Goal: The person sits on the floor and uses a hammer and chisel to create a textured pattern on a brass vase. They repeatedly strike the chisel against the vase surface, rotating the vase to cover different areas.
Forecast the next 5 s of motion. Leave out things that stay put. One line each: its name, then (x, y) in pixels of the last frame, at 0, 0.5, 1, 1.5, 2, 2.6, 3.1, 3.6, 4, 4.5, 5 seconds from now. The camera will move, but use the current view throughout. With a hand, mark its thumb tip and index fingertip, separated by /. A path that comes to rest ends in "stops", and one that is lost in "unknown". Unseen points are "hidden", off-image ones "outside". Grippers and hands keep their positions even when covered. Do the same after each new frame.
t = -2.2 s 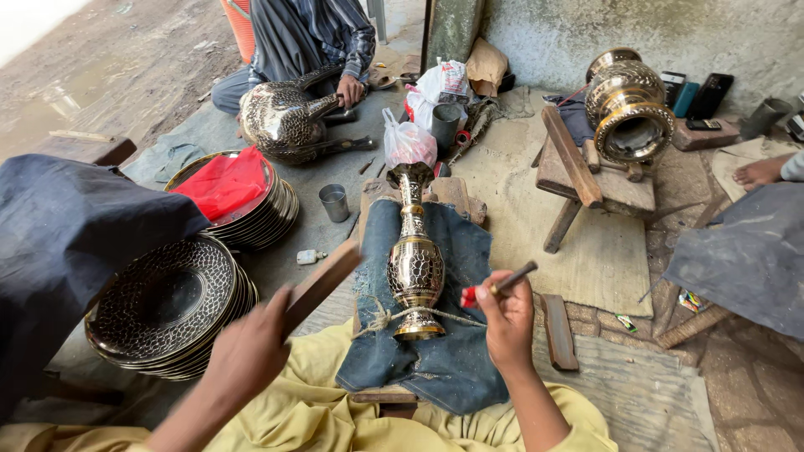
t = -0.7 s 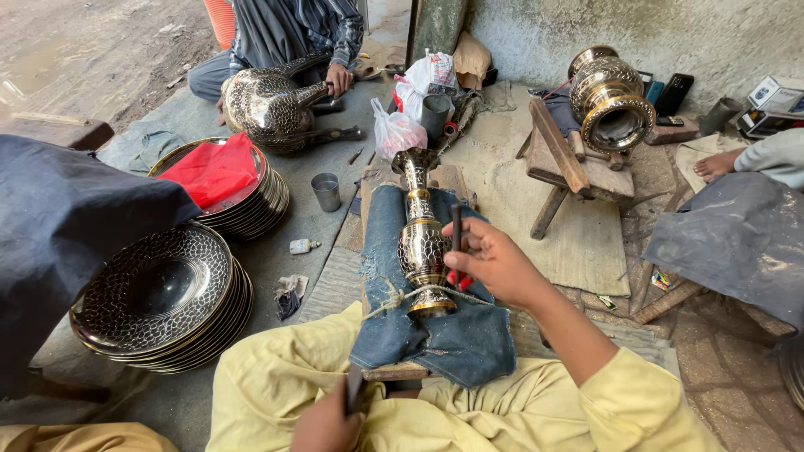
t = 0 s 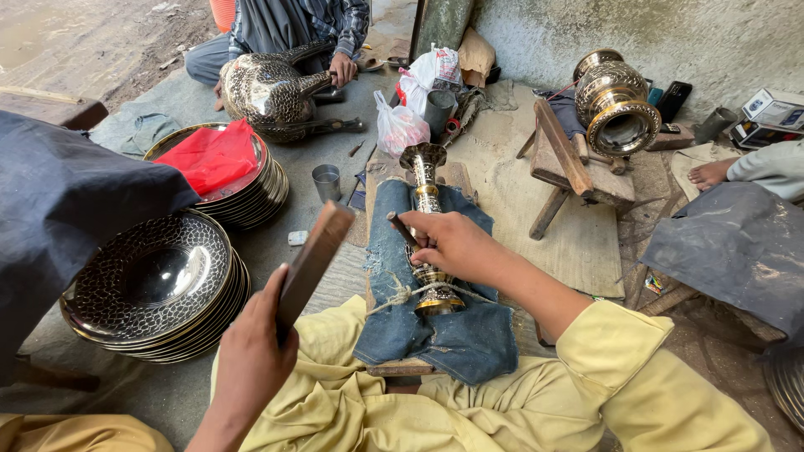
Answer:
wooden striking stick: (297, 289) (298, 277) (304, 269) (305, 252) (307, 265) (311, 246) (315, 265) (326, 254) (319, 254) (342, 242) (356, 227)
metal chisel: (407, 236) (406, 238) (408, 238) (410, 237) (414, 237) (421, 239) (431, 239) (434, 242) (436, 243) stops
left hand: (294, 327)/(279, 269) (303, 285)/(299, 232) (306, 285)/(302, 223) (314, 278)/(304, 224) (316, 278)/(314, 223) (320, 271)/(312, 217) (319, 269)/(327, 216) (322, 265)/(336, 210) (326, 259)/(341, 205) (333, 256)/(355, 198) (337, 246)/(361, 195)
right hand: (413, 259)/(401, 222) (410, 259)/(401, 224) (410, 259)/(407, 226) (414, 259)/(408, 226) (417, 259)/(412, 228) (420, 260)/(420, 229) (421, 262)/(425, 231) (425, 263)/(430, 239) stops

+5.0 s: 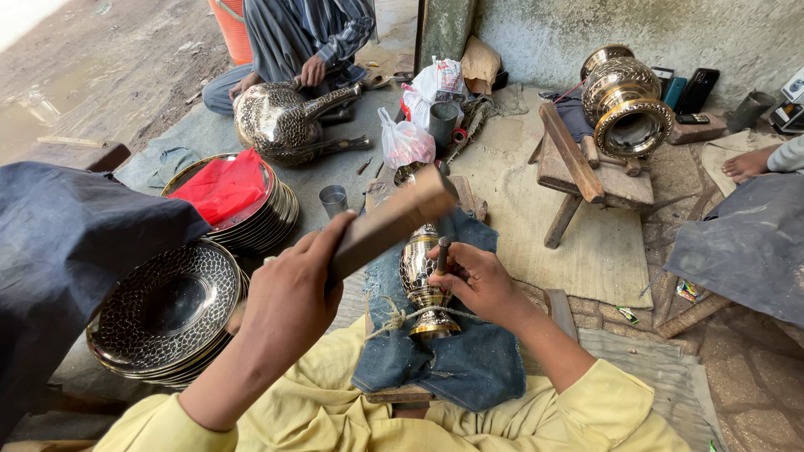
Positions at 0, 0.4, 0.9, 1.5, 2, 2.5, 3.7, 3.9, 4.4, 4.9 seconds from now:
wooden striking stick: (345, 251) (338, 256) (361, 240) (331, 242) (387, 223) (395, 226) (368, 410) (364, 430) (361, 411) (291, 344)
metal chisel: (442, 259) (445, 260) (449, 259) (452, 260) (456, 256) (459, 256) (441, 339) (435, 331) (440, 246) (397, 250)
left hand: (330, 270)/(350, 217) (334, 265)/(360, 214) (346, 258)/(369, 203) (351, 244)/(381, 195) (374, 230)/(397, 190) (378, 237)/(408, 185) (418, 338)/(417, 332) (404, 343)/(403, 329) (363, 405)/(357, 391) (316, 361)/(289, 314)
right hand: (431, 282)/(431, 259) (433, 281)/(436, 260) (434, 280)/(438, 259) (437, 279)/(441, 256) (440, 276)/(444, 255) (440, 276)/(445, 256) (464, 328)/(454, 313) (456, 330)/(447, 315) (437, 269)/(435, 253) (407, 278)/(391, 234)

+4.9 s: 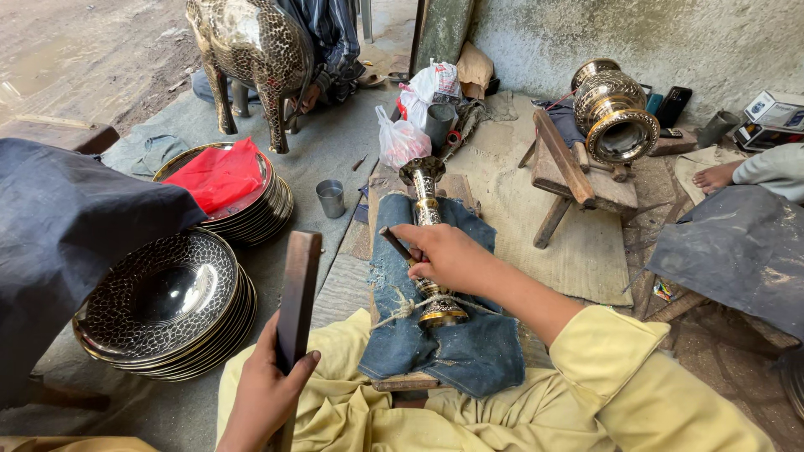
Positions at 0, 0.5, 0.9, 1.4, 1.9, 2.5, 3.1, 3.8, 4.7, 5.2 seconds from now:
wooden striking stick: (293, 339) (295, 284) (305, 277) (303, 293) (305, 273) (306, 283) (307, 283) (311, 271) (330, 259) (350, 236)
metal chisel: (400, 247) (394, 250) (397, 249) (403, 247) (405, 249) (411, 249) (416, 250) (427, 249) (436, 249) (438, 248)
left hand: (316, 357)/(289, 310) (303, 312)/(282, 261) (308, 309)/(302, 254) (311, 301)/(302, 245) (312, 290)/(304, 242) (310, 293)/(314, 241) (317, 284)/(315, 229) (312, 282)/(328, 228) (322, 267)/(343, 219) (332, 259)/(354, 205)
right hand: (409, 275)/(394, 231) (407, 272)/(390, 237) (406, 271)/(397, 239) (409, 270)/(400, 237) (411, 273)/(404, 238) (414, 271)/(410, 239) (417, 270)/(412, 241) (420, 271)/(421, 241) (426, 270)/(428, 248) (430, 270)/(429, 244)

